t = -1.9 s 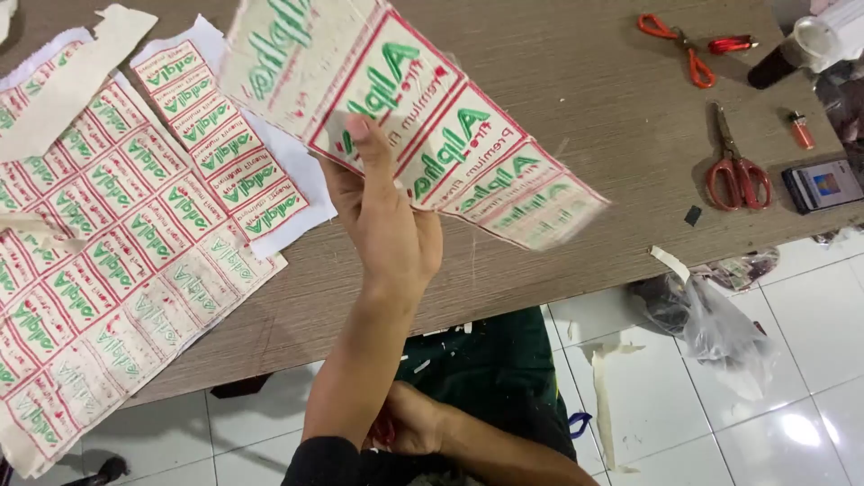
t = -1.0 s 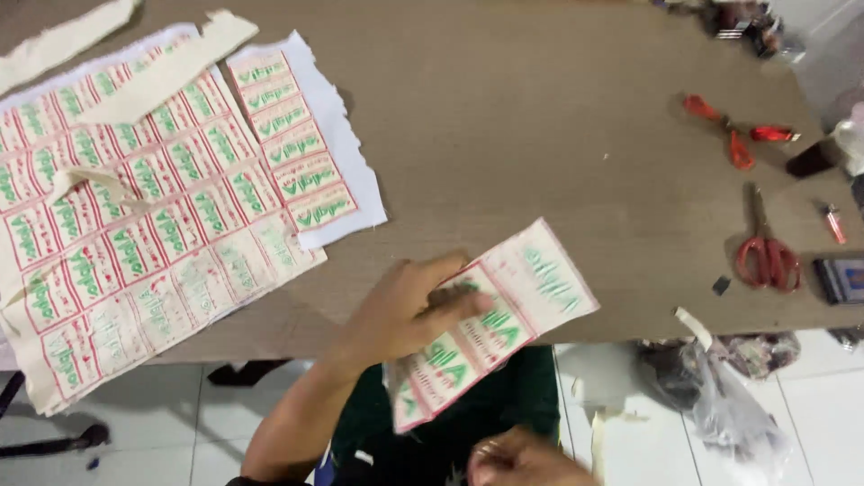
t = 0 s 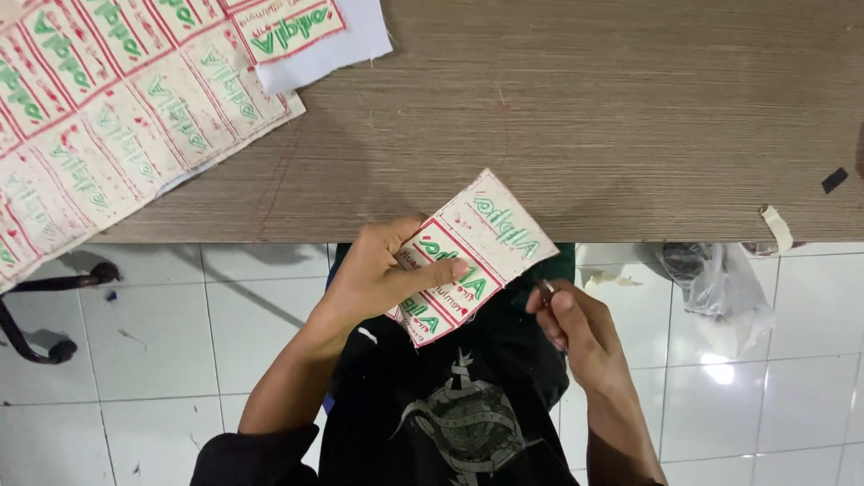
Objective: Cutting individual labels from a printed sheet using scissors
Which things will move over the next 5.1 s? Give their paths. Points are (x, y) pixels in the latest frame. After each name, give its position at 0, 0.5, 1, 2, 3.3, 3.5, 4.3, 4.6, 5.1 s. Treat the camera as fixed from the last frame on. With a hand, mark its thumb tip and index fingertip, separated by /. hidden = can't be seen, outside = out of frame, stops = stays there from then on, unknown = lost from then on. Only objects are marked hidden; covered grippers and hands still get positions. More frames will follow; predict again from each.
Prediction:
strip of Alpha labels: (456, 274) (453, 269) (455, 287) (403, 148) (399, 140) (400, 141) (400, 138) (401, 136) (396, 160)
small red thread snips: (549, 297) (570, 306) (511, 328) (632, 167) (571, 139) stops
left hand: (468, 276)/(455, 259) (470, 265)/(461, 248) (480, 284)/(470, 269) (319, 135)/(274, 42) (519, 169)/(543, 112) (521, 175)/(544, 118) (518, 180)/(545, 125) (519, 181)/(546, 127) (528, 181)/(544, 115)
right hand: (563, 284)/(528, 308) (524, 297)/(551, 290) (509, 312)/(508, 288) (582, 162)/(625, 128) (514, 172)/(536, 193) (517, 178)/(542, 200) (528, 191)/(531, 189) (534, 175)/(543, 195) (608, 101)/(647, 106)

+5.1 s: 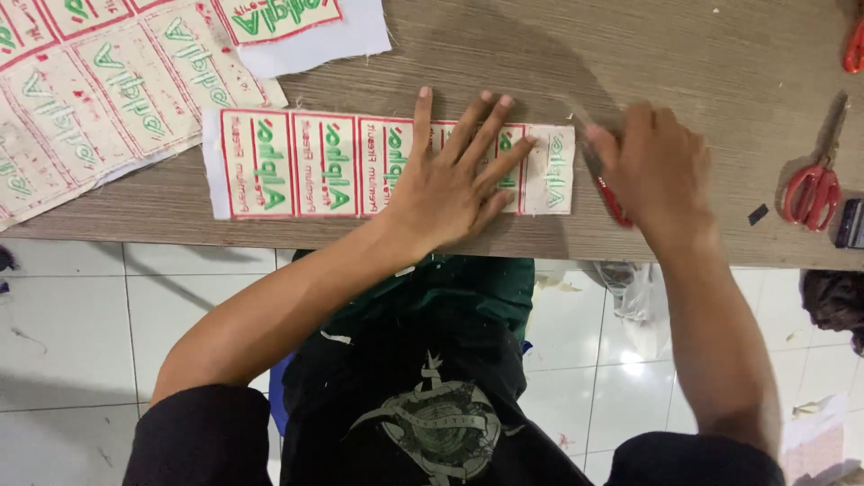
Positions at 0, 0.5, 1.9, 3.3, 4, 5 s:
strip of Alpha labels: (389, 165) (395, 174) (394, 175) (473, 149) (480, 148) (479, 171)
small red thread snips: (609, 193) (649, 211) (578, 194) (645, 141) (516, 217) (587, 206)
left hand: (520, 198)/(540, 136) (518, 183)/(517, 132) (513, 191)/(518, 184) (436, 160)/(450, 145) (480, 209)/(478, 189) (475, 226)/(468, 210)
right hand: (593, 128)/(626, 136) (605, 208)/(631, 198) (554, 205)/(569, 192) (580, 141)/(615, 122) (505, 194)/(498, 193) (539, 181)/(528, 207)

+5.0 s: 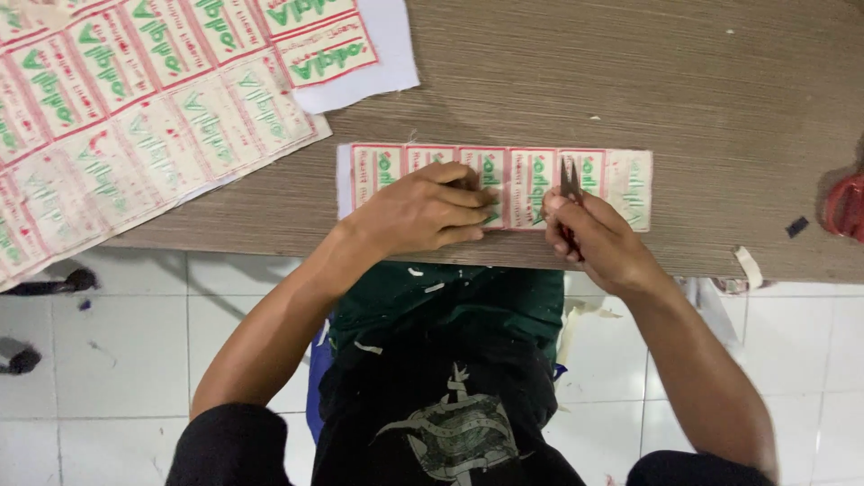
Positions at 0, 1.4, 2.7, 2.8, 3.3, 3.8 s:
strip of Alpha labels: (495, 188) (480, 167) (399, 225) (394, 237) (481, 275) (478, 283)
small red thread snips: (571, 203) (650, 295) (572, 266) (567, 269) (585, 280) (559, 310)
left hand: (493, 237)/(487, 224) (514, 136)/(468, 114) (265, 293)/(220, 325) (350, 314)/(295, 348) (491, 265)/(480, 249) (483, 274)/(475, 275)
right hand: (554, 195)/(545, 220) (634, 266)/(609, 255) (550, 251)/(550, 257) (544, 257)/(544, 268) (561, 273)/(550, 262) (564, 295)/(541, 313)

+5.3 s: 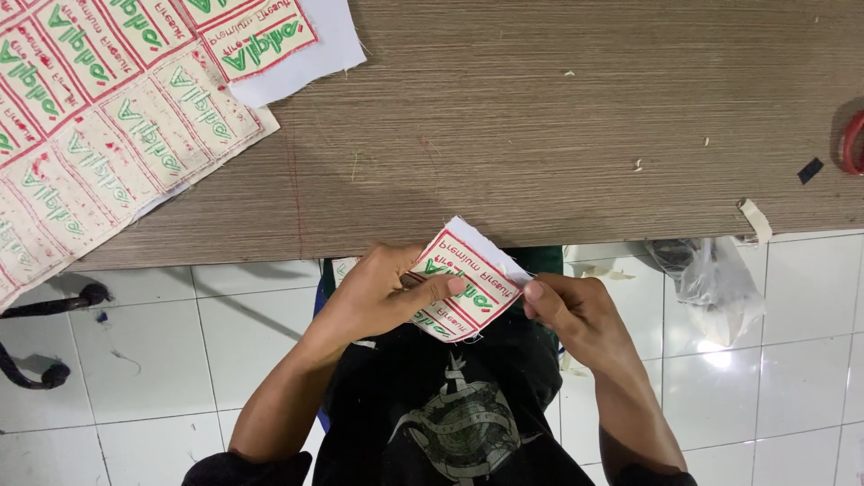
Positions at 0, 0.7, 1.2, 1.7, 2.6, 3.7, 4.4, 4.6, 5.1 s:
strip of Alpha labels: (459, 288) (461, 290) (459, 295) (467, 300) (466, 301) (471, 312) (477, 319) stops
left hand: (463, 280)/(455, 287) (461, 286)/(452, 289) (467, 289)/(459, 286) (478, 296)/(464, 300) (476, 297)/(475, 292) (481, 310)/(475, 313) (490, 319)/(485, 308) stops
right hand: (535, 282)/(527, 324) (531, 282)/(520, 317) (521, 280)/(516, 321) (519, 282)/(525, 324) (524, 283)/(525, 328) (519, 287)/(528, 334) (515, 291)/(526, 334) (505, 288)/(513, 332) (522, 288)/(530, 332)

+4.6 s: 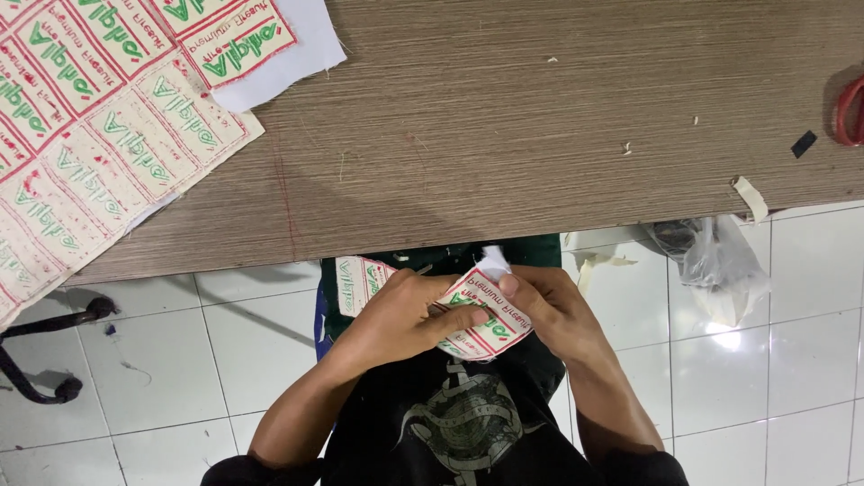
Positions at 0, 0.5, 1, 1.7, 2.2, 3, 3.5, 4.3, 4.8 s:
small red thread snips: (506, 279) (507, 281) (503, 275) hidden hidden (497, 275) (525, 282) (572, 293) (554, 305)
left hand: (485, 318)/(483, 310) (482, 312)/(480, 305) (482, 312)/(482, 307) (484, 315)/(486, 309) (485, 318)/(485, 309) (489, 324)/(480, 323) (483, 316)/(475, 299) (478, 325)/(474, 334) (466, 336)/(465, 329)
right hand: (496, 279)/(507, 323) (513, 278)/(524, 322) (503, 276)/(516, 326) (509, 280)/(518, 329) (505, 276)/(516, 324) (500, 279)/(509, 325) (524, 273)/(506, 302) (537, 288)/(532, 280) (536, 316)/(555, 285)

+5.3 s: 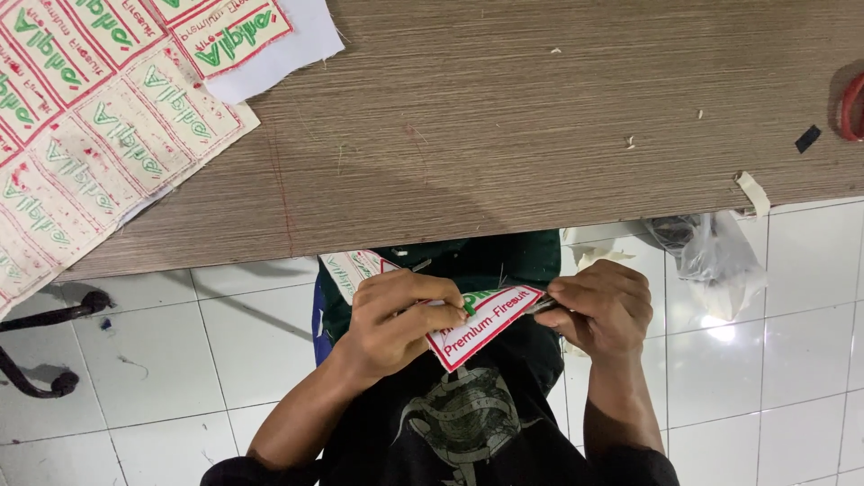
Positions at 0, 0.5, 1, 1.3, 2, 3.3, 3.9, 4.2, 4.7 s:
strip of Alpha labels: (462, 319) (459, 321) (461, 294) (455, 286) (450, 274) (532, 244) (567, 133) (567, 139) (542, 163)
small red thread snips: (548, 304) (546, 311) (550, 299) (552, 292) (557, 275) (730, 213) (746, 207) (755, 212) (509, 266)
left hand: (452, 314)/(466, 320) (456, 310)/(465, 317) (461, 293)/(454, 278) (458, 278)/(445, 259) (448, 267)/(458, 249) (394, 312)/(401, 292) (403, 251)/(411, 223) (416, 238)/(428, 239) (457, 280)/(452, 278)
right hand: (539, 309)/(554, 287) (529, 318)/(553, 286) (554, 259)/(539, 262) (498, 267)/(511, 242) (525, 245)/(534, 245) (699, 192)/(688, 199) (752, 164)/(741, 135) (756, 177)/(747, 136) (469, 256)/(478, 288)

